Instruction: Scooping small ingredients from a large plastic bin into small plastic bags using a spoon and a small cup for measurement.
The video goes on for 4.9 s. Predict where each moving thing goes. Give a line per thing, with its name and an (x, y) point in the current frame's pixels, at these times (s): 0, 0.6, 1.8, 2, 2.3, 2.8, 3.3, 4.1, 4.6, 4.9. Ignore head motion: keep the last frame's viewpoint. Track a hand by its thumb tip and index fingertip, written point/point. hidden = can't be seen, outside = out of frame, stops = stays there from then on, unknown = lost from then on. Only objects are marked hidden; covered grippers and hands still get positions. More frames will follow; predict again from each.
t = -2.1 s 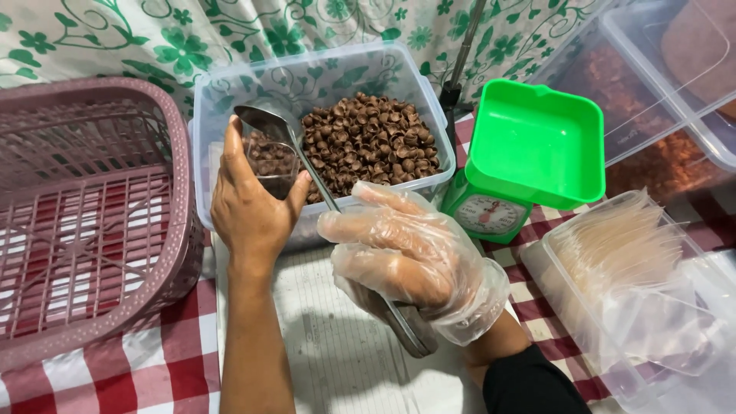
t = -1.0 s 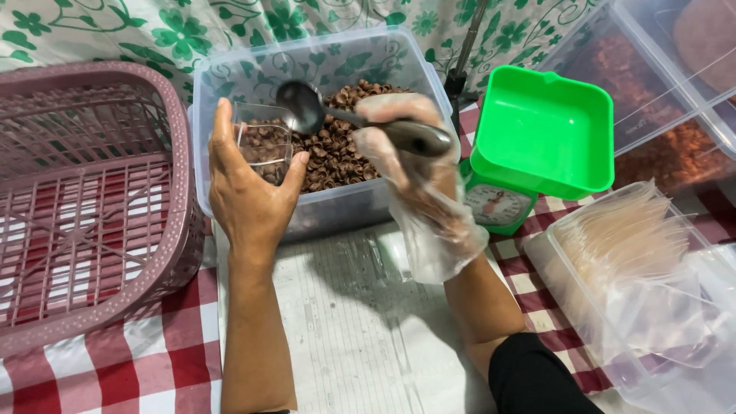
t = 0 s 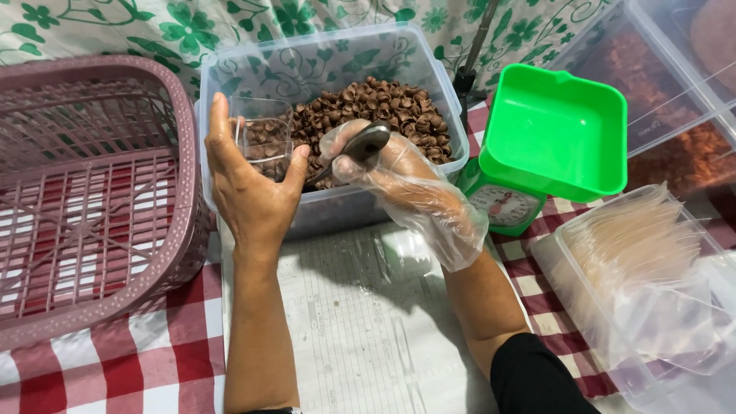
metal ladle with dark handle: (344, 158) (363, 141) (425, 107) (430, 106) (438, 103) (441, 109) (423, 131) (393, 147) (371, 152) (363, 154)
small clear zip bag: (265, 141) (267, 142) (280, 151) (281, 144) (282, 145) (282, 144) (284, 150) stops
left hand: (303, 145)/(218, 102) (304, 146)/(223, 101) (316, 156)/(247, 104) (315, 157)/(248, 103) (316, 158)/(250, 103) (317, 158)/(251, 104) (317, 158)/(252, 103) (316, 157)/(253, 104) (320, 154)/(252, 105) (321, 151)/(252, 103)
right hand: (337, 164)/(334, 156) (377, 110)/(378, 108) (485, 80)/(495, 83) (490, 78)/(497, 83) (501, 85)/(511, 87) (511, 103)/(520, 102) (475, 135)/(486, 127) (424, 167)/(450, 153) (399, 196)/(423, 180) (390, 204)/(408, 190)

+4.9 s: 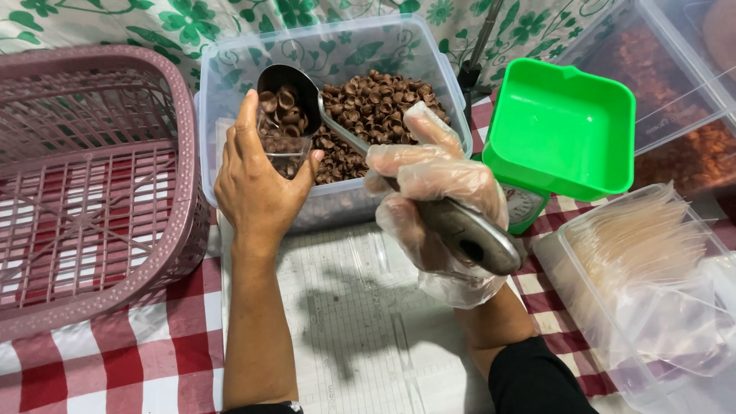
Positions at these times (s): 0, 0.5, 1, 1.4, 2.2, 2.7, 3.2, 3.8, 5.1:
metal ladle with dark handle: (362, 149) (350, 155) (350, 176) (352, 174) (381, 113) (346, 143) (343, 158) (360, 155) (375, 137)
left hand: (321, 146)/(251, 95) (322, 146)/(250, 96) (321, 147)/(242, 97) (320, 147)/(244, 110) (316, 152)/(247, 97) stops
right hand: (390, 202)/(408, 188) (390, 194)/(400, 189) (393, 167)/(393, 168) (393, 198)/(387, 203) (394, 134)/(407, 121) (338, 154)/(339, 145) (345, 169)/(343, 158) (370, 143)/(374, 129) (390, 106)/(400, 97)

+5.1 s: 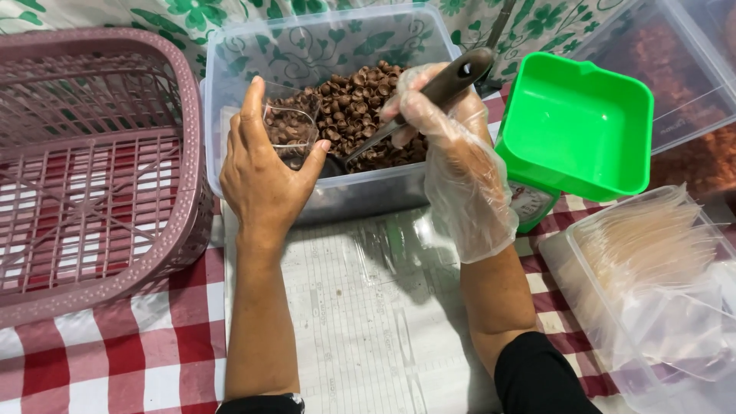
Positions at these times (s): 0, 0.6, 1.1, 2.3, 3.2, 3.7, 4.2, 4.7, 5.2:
metal ladle with dark handle: (389, 128) (443, 92) (452, 92) (425, 103) (348, 159) (365, 159) (376, 135) (423, 103) (442, 87)
small clear zip bag: (291, 127) (290, 127) (292, 129) (276, 125) (235, 132) (237, 130) (236, 129) (251, 125) (288, 130)
left hand: (326, 141)/(256, 83) (326, 140)/(256, 83) (328, 144)/(261, 86) (317, 132)/(230, 79) (272, 123)/(152, 101) (278, 123)/(163, 96) (279, 124)/(165, 96) (293, 124)/(192, 83) (323, 141)/(254, 84)
right hand: (406, 96)/(416, 87) (487, 62)/(501, 66) (514, 85)/(530, 85) (456, 129)/(479, 110) (349, 176)/(346, 164) (362, 173)/(360, 159) (389, 106)/(397, 99) (451, 67)/(466, 70) (491, 83)/(513, 80)

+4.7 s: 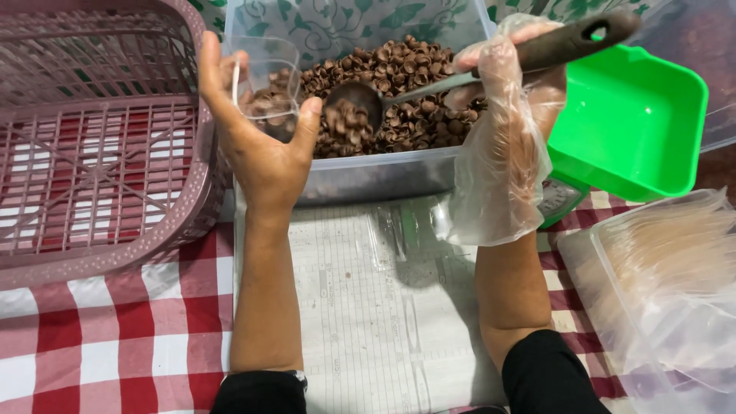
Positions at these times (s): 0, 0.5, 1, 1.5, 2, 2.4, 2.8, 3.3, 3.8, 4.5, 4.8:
metal ladle with dark handle: (460, 79) (491, 59) (415, 107) (381, 133) (451, 84) (381, 116) (373, 141) (382, 136) (387, 128) (360, 109) (360, 109)
small clear zip bag: (270, 94) (308, 103) (307, 106) (297, 104) (270, 103) (264, 100) (263, 102) (276, 109) (258, 140) (327, 189) (380, 158)
left hand: (315, 96)/(210, 43) (343, 117)/(275, 50) (348, 111)/(263, 45) (342, 107)/(245, 44) (302, 100)/(203, 39) (294, 95)/(193, 41) (298, 96)/(196, 41) (255, 110)/(152, 43) (301, 186)/(98, 96) (382, 276)/(244, 109) (393, 230)/(301, 90)
right hand: (497, 40)/(511, 45) (551, 56)/(574, 55) (434, 157)/(454, 178) (419, 190)/(449, 183) (478, 130)/(516, 122) (388, 142)/(385, 133) (370, 166)/(359, 149) (375, 177)/(371, 148) (379, 198)/(377, 127) (355, 256)/(374, 126) (396, 212)/(437, 82)

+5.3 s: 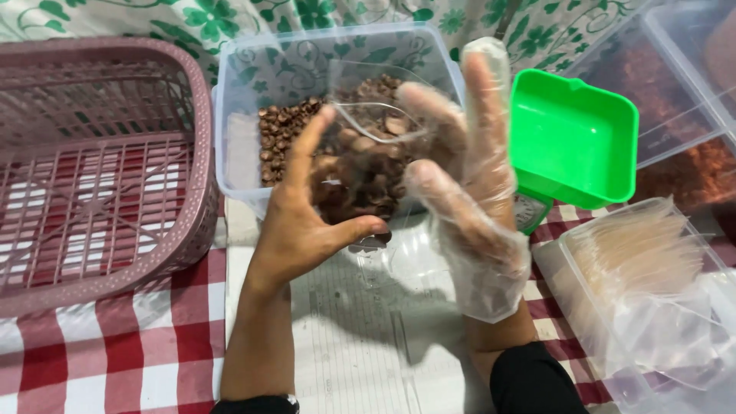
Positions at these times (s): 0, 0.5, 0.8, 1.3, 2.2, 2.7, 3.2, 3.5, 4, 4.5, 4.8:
small clear zip bag: (366, 161) (387, 165) (382, 163) (388, 163) (390, 118) (380, 114) (390, 117) (387, 115) (400, 125) (381, 165) (378, 162)
left hand: (389, 227)/(329, 111) (366, 240)/(362, 144) (355, 235)/(356, 146) (353, 238)/(362, 158) (312, 154)/(294, 136) (291, 145)/(285, 148) (304, 143)/(284, 142) (288, 145)/(306, 144) (314, 158)/(297, 141) (395, 223)/(376, 148) (391, 209)/(360, 132)
right hand: (410, 177)/(470, 67) (462, 116)/(483, 123) (452, 132)/(474, 113) (454, 129)/(475, 145) (505, 110)/(505, 109) (500, 120)/(488, 128) (509, 115)/(498, 126) (495, 116)/(488, 128) (498, 126)/(496, 134) (415, 178)/(488, 85) (406, 205)/(455, 73)

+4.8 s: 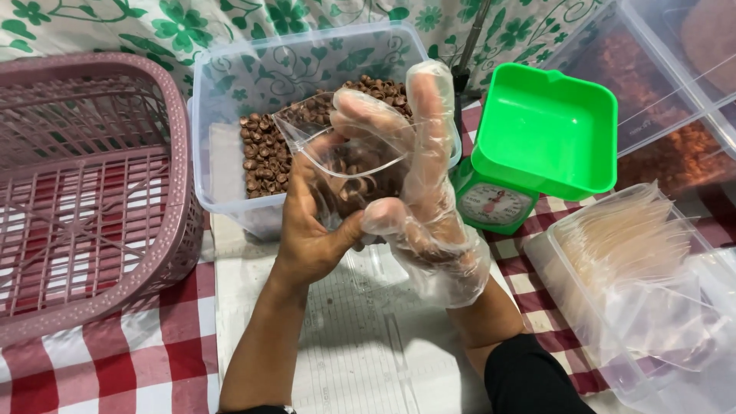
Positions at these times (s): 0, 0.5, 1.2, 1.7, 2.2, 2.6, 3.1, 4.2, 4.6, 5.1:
small clear zip bag: (354, 170) (335, 160) (340, 171) (335, 166) (328, 185) (332, 193) (321, 183) (337, 191) (334, 188) (366, 173)
left hand: (372, 217)/(337, 139) (359, 191)/(315, 121) (356, 185)/(320, 123) (369, 203)/(310, 112) (339, 191)/(323, 137) (349, 204)/(339, 145) (344, 205)/(310, 126) (334, 194)/(318, 135) (356, 213)/(329, 137) (357, 234)/(344, 160)
right hand: (381, 216)/(424, 76) (388, 161)/(372, 78) (368, 137)/(385, 80) (377, 137)/(392, 78) (361, 154)/(362, 114) (368, 153)/(378, 146) (357, 159)/(366, 137) (359, 152)/(363, 143) (357, 156)/(365, 141) (417, 143)/(433, 139)

